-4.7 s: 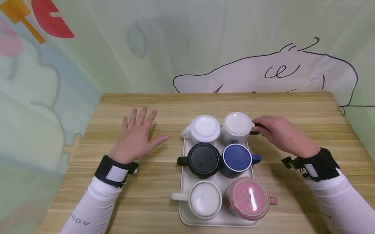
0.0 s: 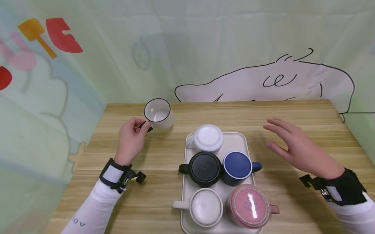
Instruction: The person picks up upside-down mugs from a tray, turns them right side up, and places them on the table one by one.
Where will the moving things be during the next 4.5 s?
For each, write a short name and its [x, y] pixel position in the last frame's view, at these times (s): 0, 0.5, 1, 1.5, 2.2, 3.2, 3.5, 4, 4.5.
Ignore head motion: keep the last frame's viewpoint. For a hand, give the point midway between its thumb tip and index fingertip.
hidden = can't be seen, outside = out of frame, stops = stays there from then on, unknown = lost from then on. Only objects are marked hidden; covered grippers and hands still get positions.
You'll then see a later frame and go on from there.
left hand: [142, 123] [139, 125] [138, 126] [140, 126] [140, 125] [144, 127] [154, 133] [163, 143] [165, 147]
right hand: [256, 136] [258, 139] [258, 140] [258, 142] [256, 148] [251, 156] [249, 157] [246, 161] [243, 166]

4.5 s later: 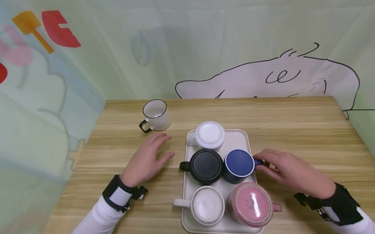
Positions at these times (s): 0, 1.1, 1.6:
blue mug: [239, 166] [249, 151] [243, 124]
left hand: [166, 145] [168, 144] [175, 138]
right hand: [245, 164] [258, 151] [253, 130]

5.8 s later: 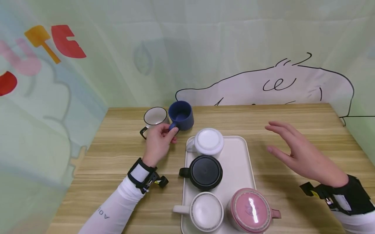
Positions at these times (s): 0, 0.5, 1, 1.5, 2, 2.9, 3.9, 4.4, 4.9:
left hand: [170, 129] [171, 131] [170, 130] [171, 129] [171, 129] [167, 131] [168, 146] [167, 155] [168, 164]
right hand: [258, 138] [258, 141] [256, 144] [256, 147] [257, 150] [259, 158] [265, 188] [261, 211] [259, 213]

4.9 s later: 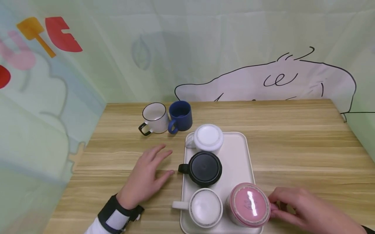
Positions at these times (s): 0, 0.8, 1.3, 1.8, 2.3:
pink ghost-patterned mug: [248, 205] [252, 186] [262, 149] [257, 114] [244, 93]
left hand: [167, 161] [167, 163] [174, 157] [185, 145] [201, 128]
right hand: [259, 210] [263, 191] [271, 153] [257, 127] [236, 116]

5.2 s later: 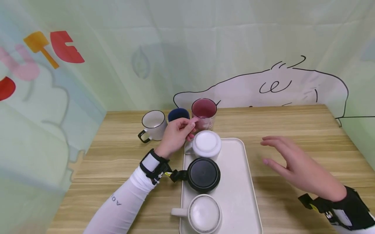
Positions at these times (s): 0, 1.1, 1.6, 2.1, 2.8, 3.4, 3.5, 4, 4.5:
left hand: [188, 125] [189, 127] [189, 127] [187, 126] [180, 138] [184, 145] stops
right hand: [254, 151] [256, 156] [256, 158] [256, 162] [255, 163] [253, 164] [252, 164] [250, 165] [248, 165]

